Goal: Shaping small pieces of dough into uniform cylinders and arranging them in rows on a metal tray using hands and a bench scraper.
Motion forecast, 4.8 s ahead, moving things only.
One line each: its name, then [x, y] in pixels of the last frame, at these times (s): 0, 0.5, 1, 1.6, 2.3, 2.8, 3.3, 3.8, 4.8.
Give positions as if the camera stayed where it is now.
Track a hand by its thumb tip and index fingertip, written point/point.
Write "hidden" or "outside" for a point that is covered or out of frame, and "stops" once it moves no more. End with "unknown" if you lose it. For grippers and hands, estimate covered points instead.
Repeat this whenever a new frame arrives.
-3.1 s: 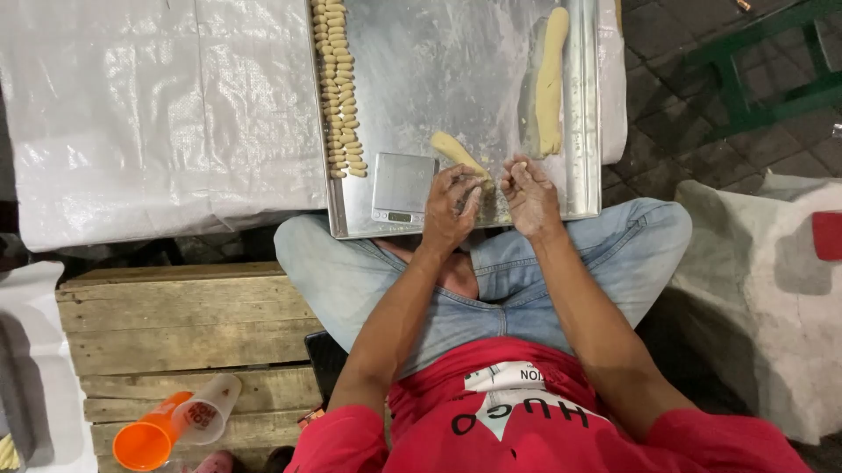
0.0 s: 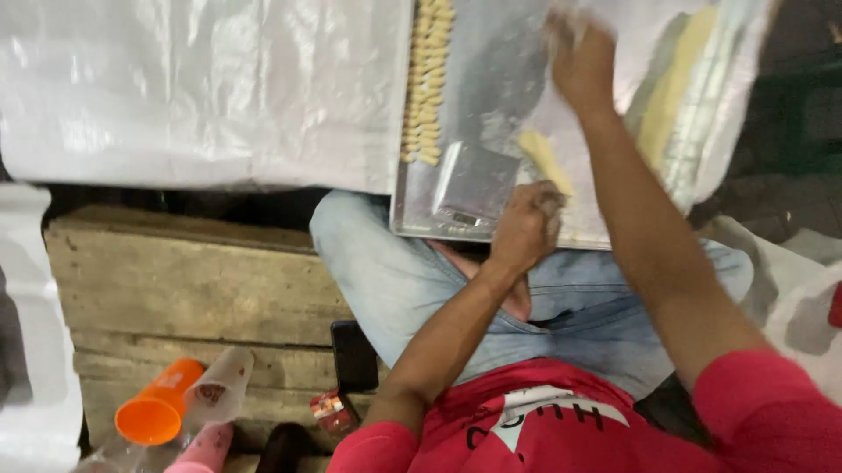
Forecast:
small dough piece: hidden hidden hidden [586, 207] [571, 213] [500, 180] [565, 210] [569, 211] [583, 204]
left hand: [558, 211]/[561, 200] [568, 217]/[576, 203] [575, 226]/[601, 204] [571, 220]/[591, 196] [577, 218]/[571, 209] [494, 193]/[484, 176] [563, 218]/[562, 208] [558, 222]/[566, 214] [581, 218]/[574, 205]

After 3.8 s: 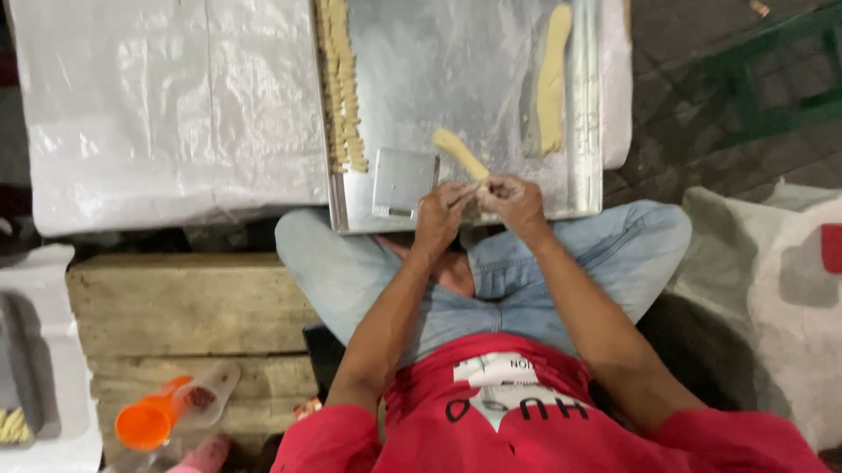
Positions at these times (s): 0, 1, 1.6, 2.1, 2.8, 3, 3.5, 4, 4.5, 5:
small dough piece: [482, 188] [490, 179] [483, 188] [478, 187] [480, 188] [482, 188] [480, 189] [477, 187] [492, 183] [506, 176]
left hand: [471, 198]/[475, 189] [487, 190]/[479, 180] [484, 194]/[483, 184] [474, 186]/[474, 182] [475, 187]/[483, 191] [478, 186]/[483, 197] [476, 192]/[470, 178] [475, 189]/[468, 177] [467, 187]/[464, 175] [468, 187]/[467, 176]
right hand: [478, 198]/[484, 187] [496, 178]/[499, 171] [489, 186]/[490, 178] [481, 195]/[481, 184] [483, 187]/[486, 177] [483, 188]/[486, 179] [477, 194]/[482, 178] [478, 194]/[474, 179] [489, 183]/[486, 175] [502, 175]/[502, 161]

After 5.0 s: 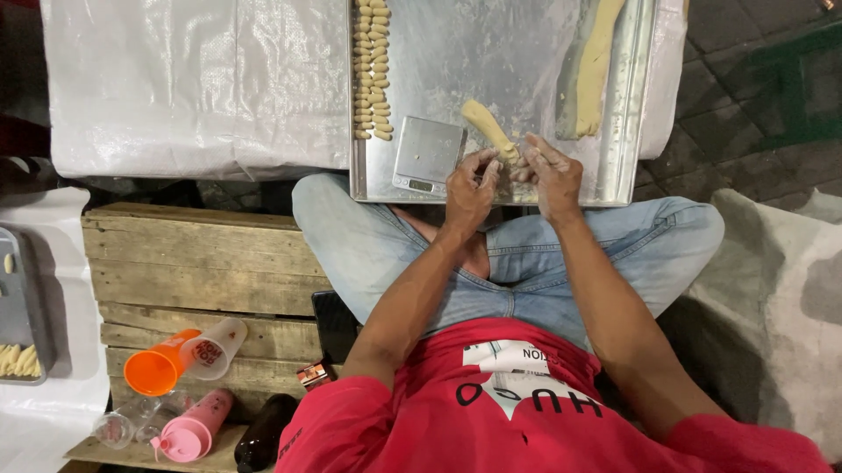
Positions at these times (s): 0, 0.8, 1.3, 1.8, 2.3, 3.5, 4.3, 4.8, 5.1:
small dough piece: [533, 152] [534, 148] [541, 149] [537, 151] [542, 144] [551, 149] [545, 144] [552, 141] [556, 148]
right hand: [529, 151]/[530, 136] [532, 146]/[534, 137] [540, 143]/[537, 140] [531, 147]/[535, 143] [540, 145]/[541, 132] [554, 138]/[546, 145] [539, 144]/[542, 131] [550, 140]/[549, 133] [548, 139]/[547, 135]

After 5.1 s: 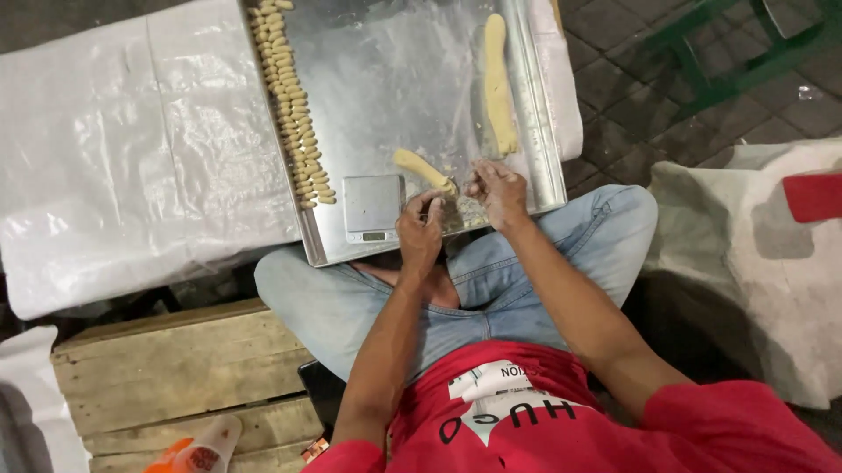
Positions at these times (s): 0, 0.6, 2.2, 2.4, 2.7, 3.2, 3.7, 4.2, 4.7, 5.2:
left hand: [433, 199]/[435, 190] [430, 199]/[431, 190] [444, 199]/[446, 186] [454, 197]/[455, 186] [456, 197]/[455, 188] [456, 200]/[453, 198] [452, 210]/[440, 202] [447, 210]/[445, 176] [452, 204]/[442, 174] [450, 190]/[435, 171]
right hand: [477, 165]/[475, 162] [475, 166]/[472, 160] [377, 53]/[374, 36] unknown

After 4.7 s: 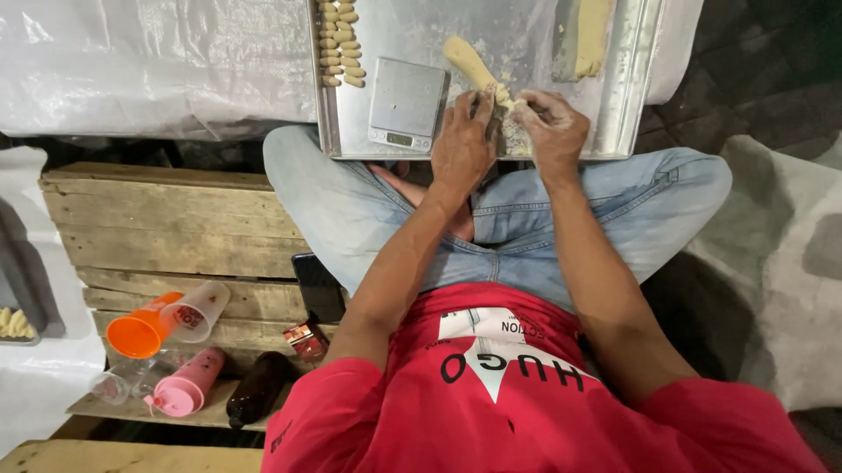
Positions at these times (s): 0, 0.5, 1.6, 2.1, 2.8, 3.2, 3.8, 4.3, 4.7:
small dough piece: [518, 105] [512, 108] [509, 105] [528, 104] [637, 325] [639, 315] [709, 319] [761, 233] [698, 172]
left hand: [491, 131]/[491, 91] [496, 114]/[485, 86] [504, 103]/[498, 96] [500, 103]/[493, 97] [392, 265]/[413, 258] [409, 280]/[417, 265] [420, 279]/[425, 267] [601, 314]/[594, 312] [602, 308]/[608, 302]
right hand: [515, 107]/[522, 93] [514, 107]/[525, 94] [512, 109]/[520, 98] [531, 104]/[540, 93] [640, 315]/[638, 311] [641, 310]/[641, 307] [720, 316]/[713, 309] [766, 239]/[769, 219] [701, 172]/[705, 159]

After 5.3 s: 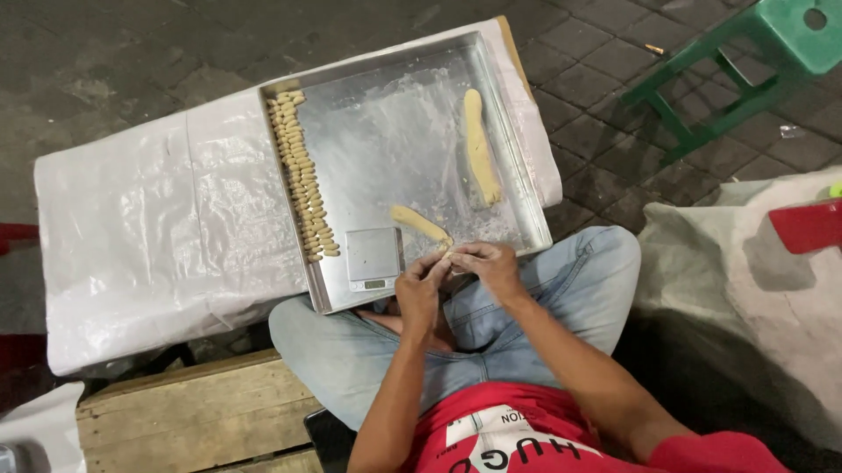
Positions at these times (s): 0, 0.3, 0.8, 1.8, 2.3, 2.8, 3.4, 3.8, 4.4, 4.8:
small dough piece: [449, 255] [435, 268] [363, 248] [429, 250] [429, 249] [430, 252] [426, 251] [426, 255] [422, 251] [430, 252]
left hand: [450, 262]/[444, 253] [426, 265]/[422, 263] [361, 246]/[359, 243] [432, 255]/[425, 245] [425, 250]/[424, 247] [424, 251]/[428, 256] [423, 251]/[425, 251] [421, 249]/[428, 263] [422, 248]/[424, 271] [424, 257]/[421, 242]
right hand: [452, 258]/[454, 250] [449, 264]/[449, 253] [459, 262]/[456, 257] [432, 255]/[430, 245] [432, 254]/[433, 245] [431, 255]/[432, 243] [430, 255]/[430, 246] [430, 256]/[431, 245] [421, 255]/[421, 241] [436, 244]/[432, 253]

